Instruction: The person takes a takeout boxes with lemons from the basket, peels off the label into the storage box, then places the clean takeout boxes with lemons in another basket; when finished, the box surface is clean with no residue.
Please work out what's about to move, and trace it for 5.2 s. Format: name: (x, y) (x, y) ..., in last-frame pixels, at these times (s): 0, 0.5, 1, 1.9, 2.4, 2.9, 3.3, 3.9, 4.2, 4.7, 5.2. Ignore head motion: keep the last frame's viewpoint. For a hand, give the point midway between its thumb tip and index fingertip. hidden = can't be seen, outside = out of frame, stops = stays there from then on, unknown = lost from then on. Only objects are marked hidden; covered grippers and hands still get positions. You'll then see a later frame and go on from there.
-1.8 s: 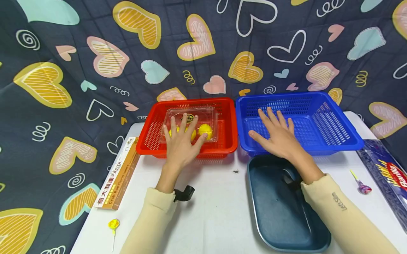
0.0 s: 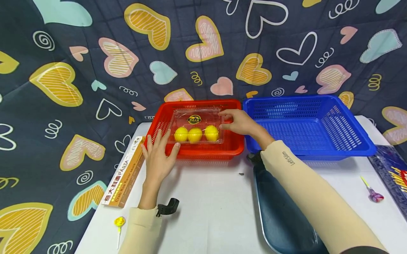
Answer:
clear plastic takeout box with three lemons: (196, 126) (196, 126) (196, 126) (196, 126) (192, 125) (192, 123) (194, 124) (195, 124) (194, 124) (195, 116) (202, 112)
round black and gold label sticker: (195, 119) (195, 119) (195, 119) (195, 119) (190, 119) (189, 118) (190, 118) (192, 118) (190, 118) (191, 110) (198, 105)
left hand: (172, 137) (163, 141) (159, 146) stops
right hand: (217, 121) (213, 124) (212, 123) (210, 119) (208, 119) (206, 115) (207, 114) (207, 114) (205, 114) (210, 105) (222, 101)

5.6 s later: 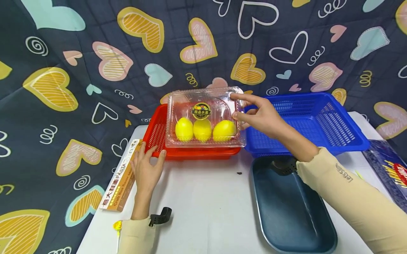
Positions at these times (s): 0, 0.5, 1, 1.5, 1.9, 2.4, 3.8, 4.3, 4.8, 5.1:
clear plastic takeout box with three lemons: (205, 118) (213, 134) (213, 162) (212, 184) (211, 187) (209, 188) stops
round black and gold label sticker: (201, 111) (208, 129) (207, 158) (206, 182) stops
left hand: (157, 149) (158, 149) (158, 149) (158, 149) (158, 149) (158, 149) (177, 162) (192, 184) stops
right hand: (229, 106) (241, 124) (240, 153) (235, 174) (231, 176) (233, 180) (227, 162) (203, 176) (199, 180) (199, 181)

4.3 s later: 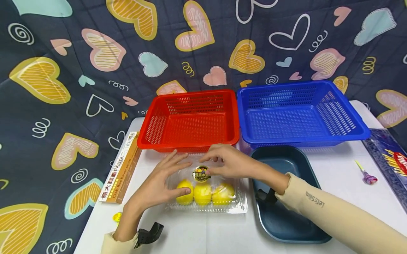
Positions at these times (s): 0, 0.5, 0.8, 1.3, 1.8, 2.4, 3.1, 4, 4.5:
round black and gold label sticker: (202, 174) (202, 174) (202, 174) (202, 174) (202, 175) (234, 162) (266, 169) (267, 177) (267, 178)
right hand: (200, 169) (196, 173) (197, 174) (198, 174) (197, 172) (230, 156) (260, 163) (264, 175) (266, 177)

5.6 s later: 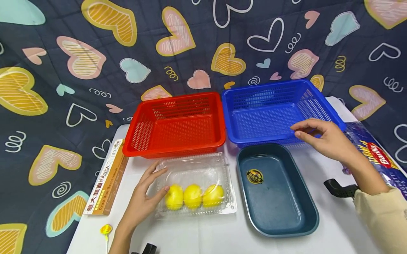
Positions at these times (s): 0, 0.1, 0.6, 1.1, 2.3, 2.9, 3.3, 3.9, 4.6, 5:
clear plastic takeout box with three lemons: (195, 185) (195, 185) (195, 185) (195, 185) (188, 182) (195, 161) (205, 140) (223, 121) (246, 101) (258, 99)
left hand: (165, 179) (165, 179) (164, 178) (165, 178) (154, 172) (156, 151) (167, 132) (188, 114) (217, 96) (231, 91)
right hand: (292, 131) (297, 126) (318, 111) (320, 111) stops

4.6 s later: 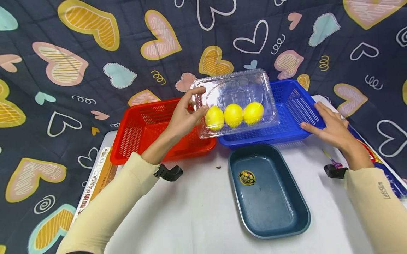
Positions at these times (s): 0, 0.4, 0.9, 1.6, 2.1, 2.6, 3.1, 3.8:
clear plastic takeout box with three lemons: (234, 103) (246, 101) (257, 103) (263, 107) (263, 107) (268, 109) (267, 111) (267, 113)
left hand: (205, 99) (218, 93) (234, 93) (242, 94) (241, 97) (247, 97) (246, 99) (244, 104)

